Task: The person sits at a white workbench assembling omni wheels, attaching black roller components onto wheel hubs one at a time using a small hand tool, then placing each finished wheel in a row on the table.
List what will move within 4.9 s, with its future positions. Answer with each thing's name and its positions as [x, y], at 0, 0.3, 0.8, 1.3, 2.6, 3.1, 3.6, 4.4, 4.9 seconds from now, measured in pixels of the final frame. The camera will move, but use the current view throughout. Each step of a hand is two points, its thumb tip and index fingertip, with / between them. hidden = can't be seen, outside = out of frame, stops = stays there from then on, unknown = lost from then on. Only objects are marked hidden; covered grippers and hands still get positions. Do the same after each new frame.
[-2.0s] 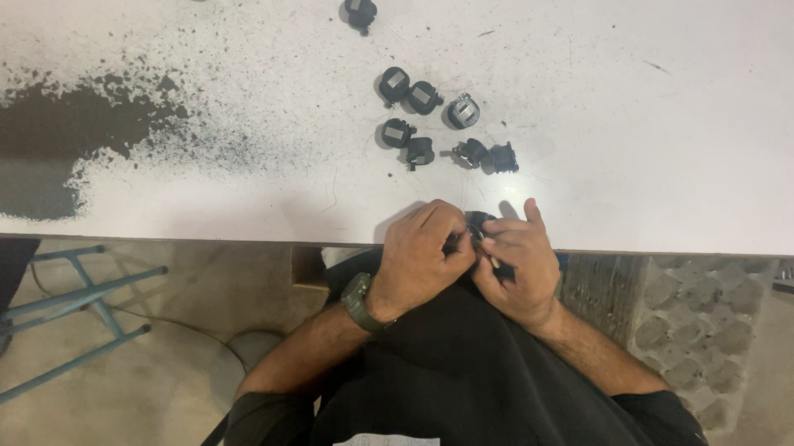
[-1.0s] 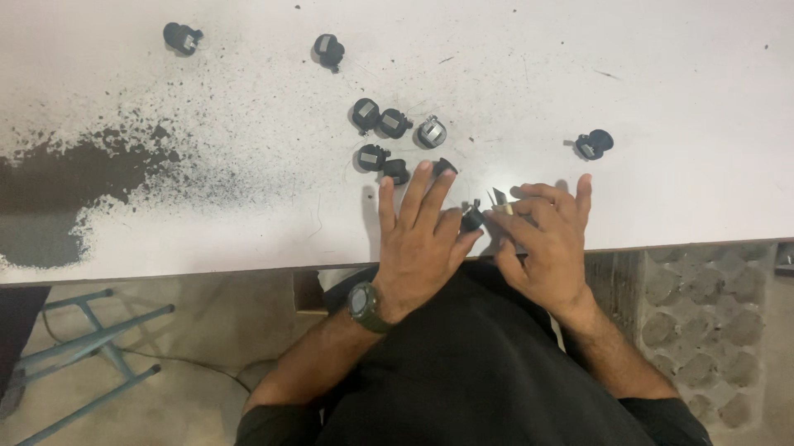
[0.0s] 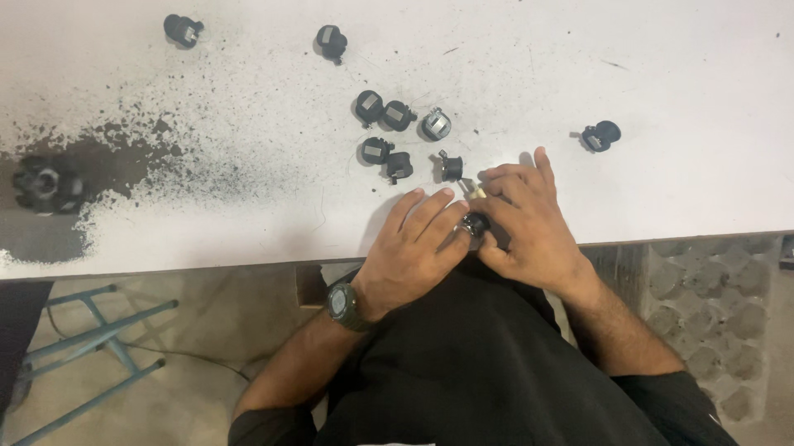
small blade knife with taped handle: [478, 193] [506, 196] [502, 228] [488, 260] [487, 260] [486, 268] [491, 242] [498, 200] [490, 204]
left hand: [461, 241]/[462, 231] [460, 244]/[459, 227] [460, 243]/[460, 232] [454, 241]/[454, 232] [457, 243]/[458, 236] [454, 239]/[453, 234] [451, 243]/[454, 233] [454, 235]/[456, 211] [452, 233]/[451, 217]
right hand: [485, 236]/[470, 209] [493, 228]/[487, 209] [500, 236]/[507, 222] [476, 253]/[485, 247] [476, 251]/[481, 245] [476, 256]/[483, 256] [475, 253]/[480, 253] [475, 243]/[489, 210] [471, 237]/[482, 211]

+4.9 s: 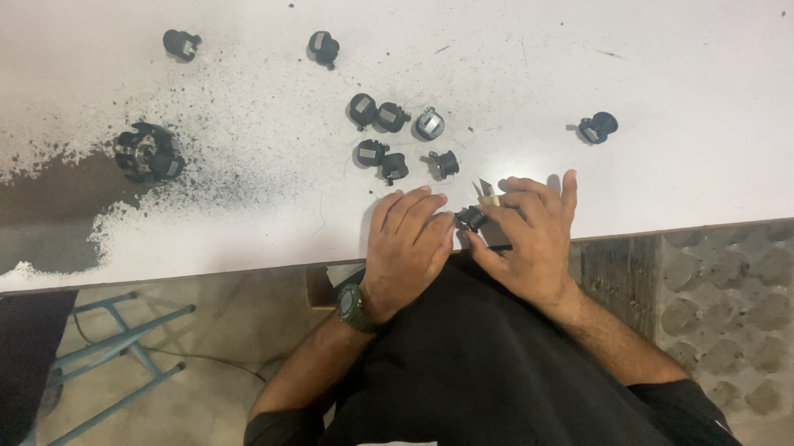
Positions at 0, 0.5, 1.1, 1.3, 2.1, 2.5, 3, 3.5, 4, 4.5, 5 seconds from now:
small blade knife with taped handle: [491, 201] [488, 205] [487, 205] [489, 203] [495, 260] [496, 261] [568, 182] [504, 190] [497, 195] [497, 197] [494, 243]
black roller component: [470, 219] [469, 224] [468, 227] [469, 226] [474, 229] [474, 228] [549, 141] [585, 86] stops
black roller component: [444, 164] [444, 164] [444, 164] [444, 164] [444, 164] [444, 164] [435, 160] [477, 227] [471, 218] stops
black roller component with silver plate: [429, 124] [429, 124] [429, 124] [429, 124] [429, 124] [429, 124] [427, 120] [455, 178] [451, 165] stops
left hand: [453, 231]/[451, 216] [447, 236]/[447, 228] [449, 230]/[448, 225] [449, 232]/[446, 225] [462, 238]/[456, 231] [461, 238]/[455, 231] [435, 194]/[456, 153] [472, 240]/[489, 189] [462, 242]/[448, 216] [435, 241]/[430, 236] [461, 233]/[453, 217]
right hand: [473, 235]/[483, 208] [471, 241]/[478, 213] [472, 243]/[477, 216] [474, 244]/[480, 215] [485, 254]/[492, 247] [485, 252]/[489, 246] [557, 197]/[557, 187] [488, 225]/[490, 200] [480, 232]/[482, 205] [476, 229]/[486, 206] [489, 242]/[498, 231]

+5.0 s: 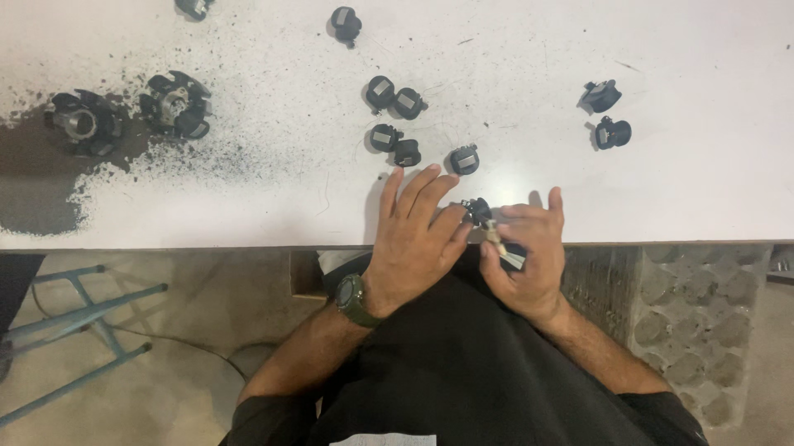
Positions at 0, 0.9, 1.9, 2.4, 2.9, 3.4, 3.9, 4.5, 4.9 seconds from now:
small blade knife with taped handle: [496, 242] [492, 251] [496, 213] [498, 193] [495, 200] [498, 199] [517, 221] [497, 253] [523, 215]
black roller component: [478, 212] [476, 211] [473, 211] [475, 207] [473, 213] [478, 216] [479, 220] [480, 220] [520, 187]
left hand: [465, 229]/[460, 212] [468, 232]/[468, 224] [454, 228]/[458, 219] [453, 217]/[451, 204] [450, 229]/[450, 223] [457, 224]/[456, 214] [462, 228]/[457, 225] [463, 230]/[460, 222] [469, 213]/[463, 188]
right hand: [490, 240]/[502, 229] [481, 240]/[486, 234] [482, 237]/[480, 232] [477, 226]/[488, 198] [475, 230]/[485, 206] [480, 234]/[487, 209] [498, 237]/[507, 226] [487, 242]/[489, 236] [518, 212]/[524, 203]

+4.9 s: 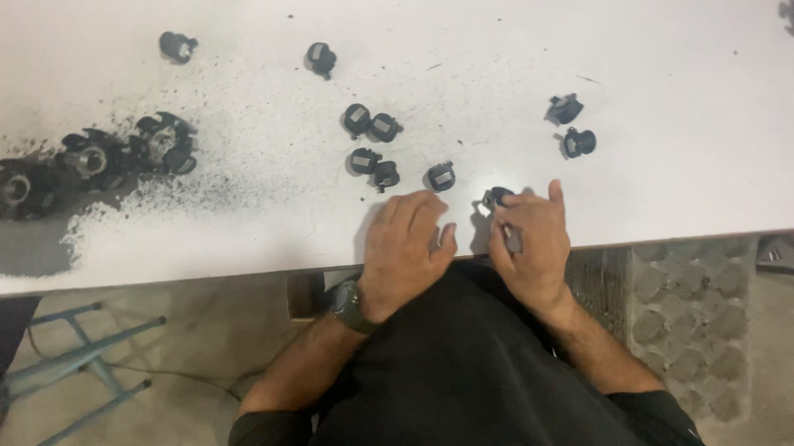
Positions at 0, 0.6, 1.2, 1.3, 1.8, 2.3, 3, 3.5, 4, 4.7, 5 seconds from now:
small blade knife with taped handle: [504, 225] [528, 198] [529, 192] [530, 191] [654, 165] [649, 166] [657, 172] [661, 170] [665, 172] [661, 175] [659, 174]
black roller component: [498, 199] [553, 141] stops
left hand: [451, 227]/[443, 204] [447, 198]/[439, 173] stops
right hand: [500, 223]/[503, 214] [527, 214]/[524, 202] [529, 212]/[528, 196] [529, 211]/[528, 196] [639, 177]/[639, 173] [651, 181]/[650, 176] [658, 185]/[660, 180] [660, 190]/[660, 182] stops

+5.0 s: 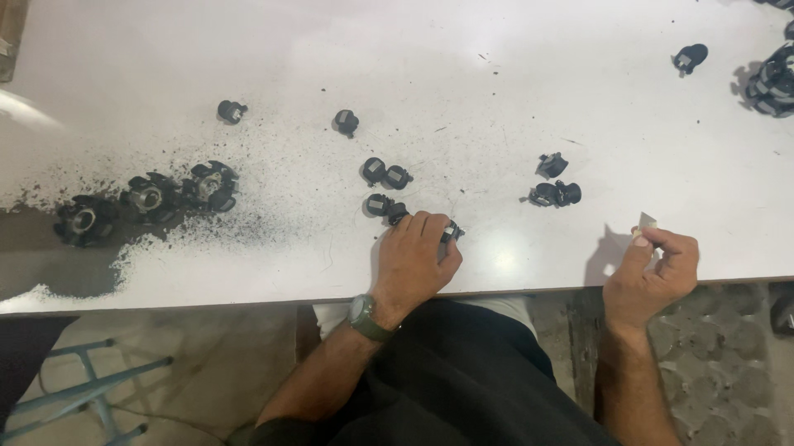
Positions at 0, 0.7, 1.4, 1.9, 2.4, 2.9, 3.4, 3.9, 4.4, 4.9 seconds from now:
small blade knife with taped handle: [644, 227] [638, 229] [476, 236] [475, 241] [489, 268] [473, 294] [474, 294] [472, 273] [470, 253] [468, 233]
black roller component with silver plate: [449, 230] [463, 252] [462, 258] [462, 262] [453, 256] [455, 258] [453, 260] [452, 260] [448, 256] [453, 250]
left hand: [450, 245]/[445, 224] [466, 257]/[460, 241] [437, 250]/[448, 229] [464, 271]/[456, 244] [441, 272]/[437, 263] [444, 276]/[440, 268] [441, 272]/[439, 264] [440, 272]/[437, 264] [435, 272]/[435, 262] [439, 247]/[432, 228]
right hand: [649, 240]/[646, 237] [629, 243]/[618, 236] [460, 273]/[469, 246] [462, 274]/[470, 247] [474, 280]/[481, 270] [465, 286]/[468, 276] [464, 286]/[466, 277] [462, 287]/[461, 282] [459, 282]/[453, 274] [455, 269]/[461, 239]

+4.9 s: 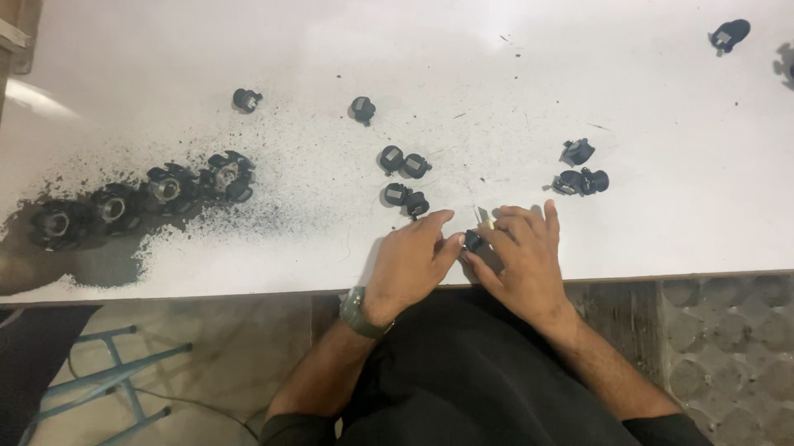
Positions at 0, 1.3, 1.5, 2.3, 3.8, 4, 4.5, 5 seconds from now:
small blade knife with taped handle: [488, 223] [489, 234] [489, 229] [496, 289] [521, 225] [529, 223] [511, 232] [509, 229]
black roller component with silver plate: [473, 240] [470, 253] [470, 251] [479, 260] [479, 157] [491, 166] [539, 184] [539, 184]
black roller component: [417, 203] [417, 203] [417, 203] [417, 203] hidden hidden [413, 205] [456, 239]
left hand: [458, 237]/[451, 218] [452, 254]/[448, 250] [453, 257]/[449, 251] [466, 270]/[459, 264] [479, 172]/[482, 128] [495, 179]/[497, 148] [412, 221]/[407, 192] [448, 247]/[475, 225]
right hand: [474, 260]/[481, 229] [473, 269]/[477, 245] [478, 266]/[481, 243] [484, 280]/[487, 273] [527, 243]/[516, 233] [537, 241]/[527, 233] [520, 250]/[505, 241] [509, 255]/[499, 239]

